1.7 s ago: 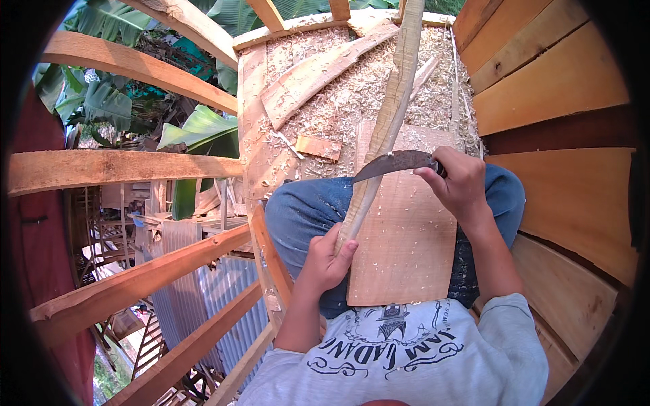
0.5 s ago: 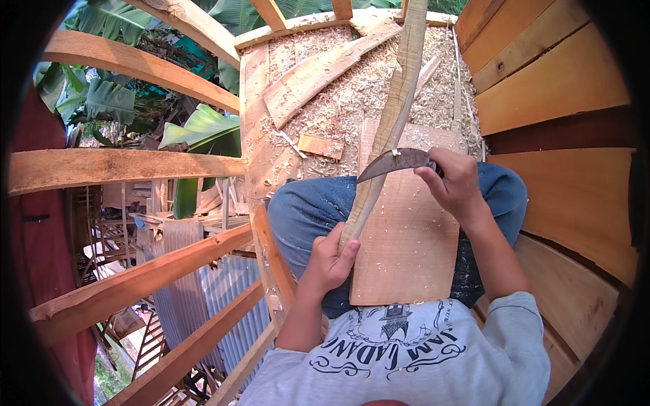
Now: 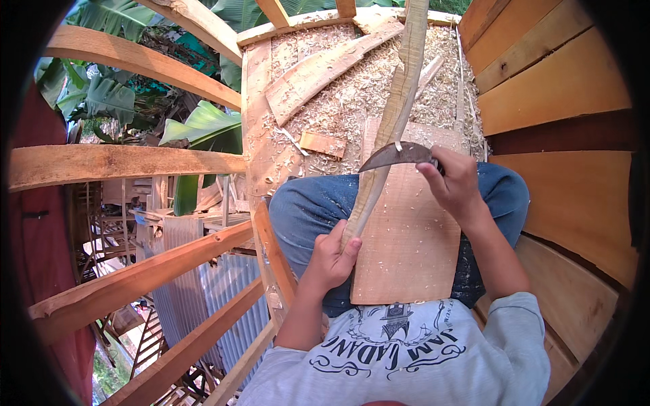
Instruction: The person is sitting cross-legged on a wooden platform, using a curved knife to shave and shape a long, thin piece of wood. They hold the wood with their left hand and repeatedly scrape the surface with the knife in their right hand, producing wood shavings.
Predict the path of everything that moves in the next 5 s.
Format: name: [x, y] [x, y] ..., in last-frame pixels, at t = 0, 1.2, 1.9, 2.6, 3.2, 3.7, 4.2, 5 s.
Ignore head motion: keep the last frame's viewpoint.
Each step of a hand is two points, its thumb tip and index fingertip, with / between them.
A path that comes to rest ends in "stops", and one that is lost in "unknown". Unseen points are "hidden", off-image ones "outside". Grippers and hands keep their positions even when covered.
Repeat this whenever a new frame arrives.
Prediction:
long thin wooden stick: [393, 122] [389, 118] [390, 116] [374, 119] [376, 116] [375, 122] [382, 120] [383, 110]
curved knife with dark handle: [411, 153] [379, 210] [437, 102] [396, 163] [407, 133] [394, 151] [401, 142] [406, 125]
right hand: [410, 173]/[436, 172] [393, 194]/[414, 188] [431, 124]/[439, 135] [403, 177]/[425, 175] [405, 155]/[429, 154] [400, 166]/[421, 165] [404, 158]/[430, 156] [405, 142]/[423, 147]

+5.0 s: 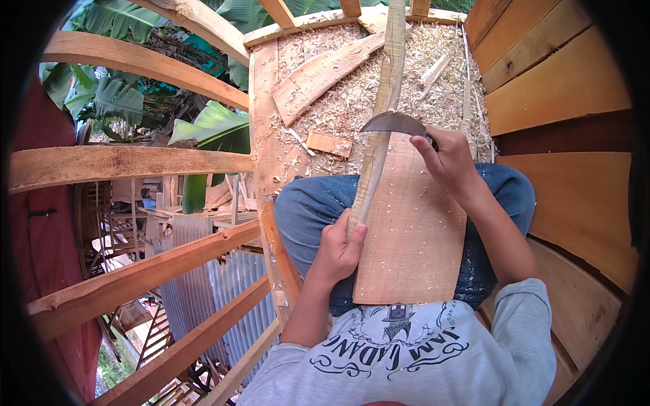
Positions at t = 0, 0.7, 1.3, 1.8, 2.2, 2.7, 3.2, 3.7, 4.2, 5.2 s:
long thin wooden stick: [384, 110] [376, 132] [393, 115] [395, 118] [448, 131] [459, 133] [428, 120] [430, 122] [417, 125] [432, 120]
curved knife with dark handle: [407, 125] [408, 116] [446, 80] [451, 103] [475, 106] [485, 106] [439, 135] [434, 148] [435, 148] [447, 129]
left hand: [364, 226]/[364, 221] [360, 222]/[363, 218] [364, 233]/[362, 225] [375, 243]/[356, 247] [425, 239]/[408, 243] [446, 204]/[437, 210] [427, 184]/[426, 197] [437, 185]/[435, 196] [423, 186]/[427, 194] [440, 199]/[431, 190]
right hand: [406, 142]/[425, 147] [401, 150]/[422, 148] [453, 93]/[460, 123] [440, 119]/[436, 135] [450, 143]/[433, 132] [460, 141]/[439, 129] [447, 149]/[445, 157] [434, 154]/[454, 153] [439, 161]/[452, 163] [455, 142]/[457, 154]

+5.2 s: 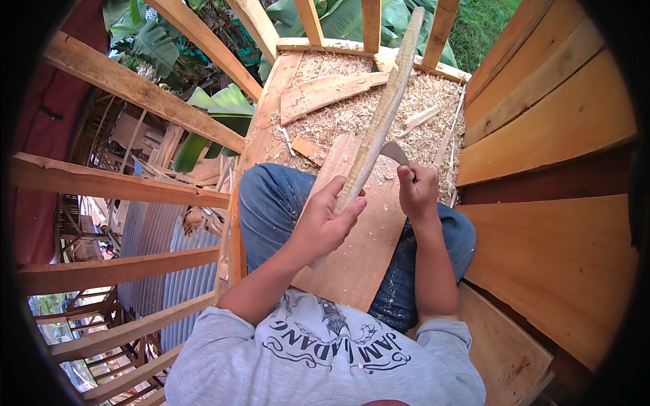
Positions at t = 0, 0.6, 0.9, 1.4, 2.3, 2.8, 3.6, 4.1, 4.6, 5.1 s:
long thin wooden stick: [376, 137] [382, 142] [393, 160] [372, 142] [385, 151] [363, 143] [344, 151] [360, 146] [348, 149] [410, 190]
curved knife with dark handle: [397, 154] [392, 171] [447, 128] [387, 161] [396, 156] [371, 170] [451, 122] [373, 170] [381, 165] [390, 158]
left hand: [364, 199]/[362, 194] [358, 210]/[354, 214] [356, 229]/[357, 234] [346, 216]/[348, 224] [347, 223]/[342, 224] [338, 213]/[335, 211] [329, 231]/[327, 229] [341, 219]/[340, 209] [338, 217]/[338, 213] [356, 257]/[353, 246]
right hand: [396, 163]/[404, 181] [379, 178]/[414, 184] [434, 142]/[440, 167] [375, 171]/[402, 184] [391, 159]/[398, 175] [369, 177]/[389, 187] [437, 133]/[440, 166] [383, 170]/[389, 179] [391, 170]/[394, 179] [431, 149]/[429, 159]

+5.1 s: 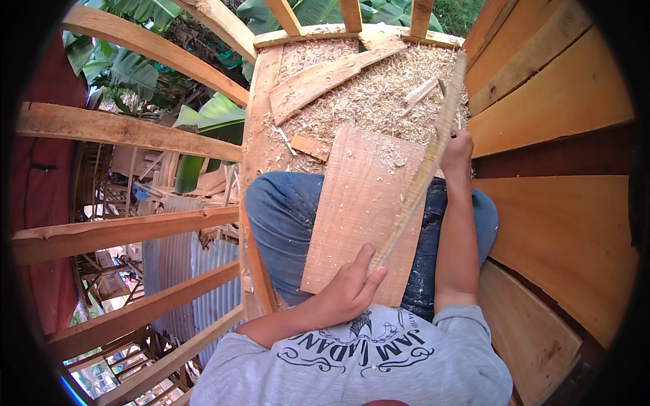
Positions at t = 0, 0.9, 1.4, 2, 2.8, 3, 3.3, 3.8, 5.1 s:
long thin wooden stick: [425, 178] [379, 158] [358, 141] [346, 148] [356, 145] [363, 157] [377, 153] [335, 143] [331, 141]
curved knife with dark handle: [396, 143] [411, 127] [371, 160] [398, 141] [372, 162] [387, 145] [419, 111] [405, 143] [325, 200]
left hand: [379, 259]/[374, 247] [373, 239]/[364, 231] [350, 220]/[348, 217] [345, 219]/[347, 220] [348, 221]/[354, 223] [350, 224]/[355, 225] [352, 240]/[358, 239] [300, 226]/[320, 231] [289, 214]/[304, 220]
right hand: [437, 127]/[437, 136] [425, 139]/[426, 145] [392, 162]/[396, 169] [407, 154]/[410, 163] [389, 162]/[393, 167] [394, 149]/[398, 155] [406, 145]/[410, 150] [392, 187]/[402, 171] [359, 194]/[357, 176]

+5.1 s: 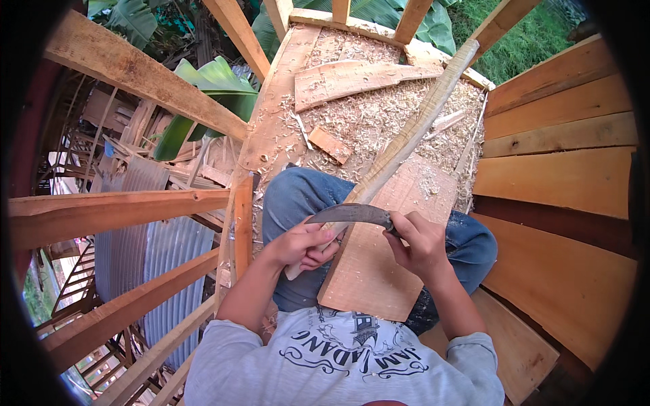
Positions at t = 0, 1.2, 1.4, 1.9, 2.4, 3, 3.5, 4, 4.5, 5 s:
long thin wooden stick: [394, 157] [391, 150] [396, 151] [398, 153] [384, 167] [392, 154] [384, 153] stops
curved knife with dark handle: [366, 214] [389, 183] [397, 177] [403, 176] [407, 167] [343, 226] [348, 218] [347, 217] [345, 212] [353, 205]
left hand: [333, 226]/[340, 232] [331, 228]/[344, 229] [333, 227]/[341, 232] [333, 228]/[357, 212] [334, 225]/[342, 231] [331, 227]/[338, 233] [330, 225]/[340, 230] stops
right hand: [402, 215]/[409, 199] [404, 204]/[413, 186] [401, 210]/[406, 194] [404, 205]/[411, 192] [404, 204]/[410, 190] [395, 205]/[403, 190] [387, 215]/[391, 200] [396, 202]/[401, 188] [391, 203]/[396, 188] [396, 195]/[403, 179]

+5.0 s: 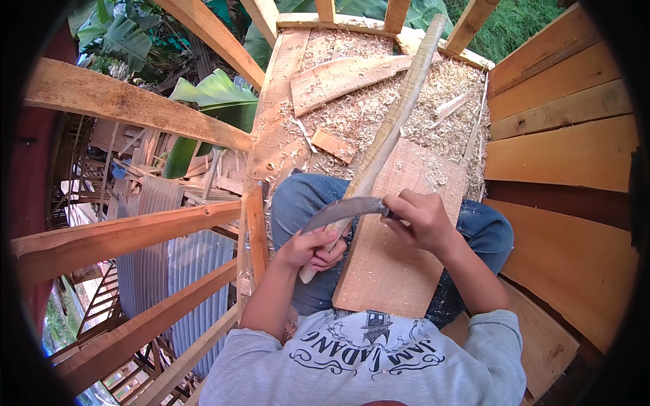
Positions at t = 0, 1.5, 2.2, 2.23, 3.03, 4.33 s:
long thin wooden stick: [380, 148] [366, 153] [403, 154] [402, 154] [409, 140] [406, 141]
curved knife with dark handle: [356, 207] [398, 139] [419, 166] [416, 166] [416, 163] [403, 172]
left hand: [335, 227]/[344, 231] [331, 224]/[340, 227] [358, 246]/[346, 232] [360, 244]/[346, 232] [360, 223]/[344, 228] [348, 231]/[342, 223]
right hand: [400, 192]/[404, 175] [398, 187]/[403, 171] [434, 203]/[428, 193] [430, 202]/[425, 195] [419, 194]/[426, 183] [411, 210]/[410, 207]

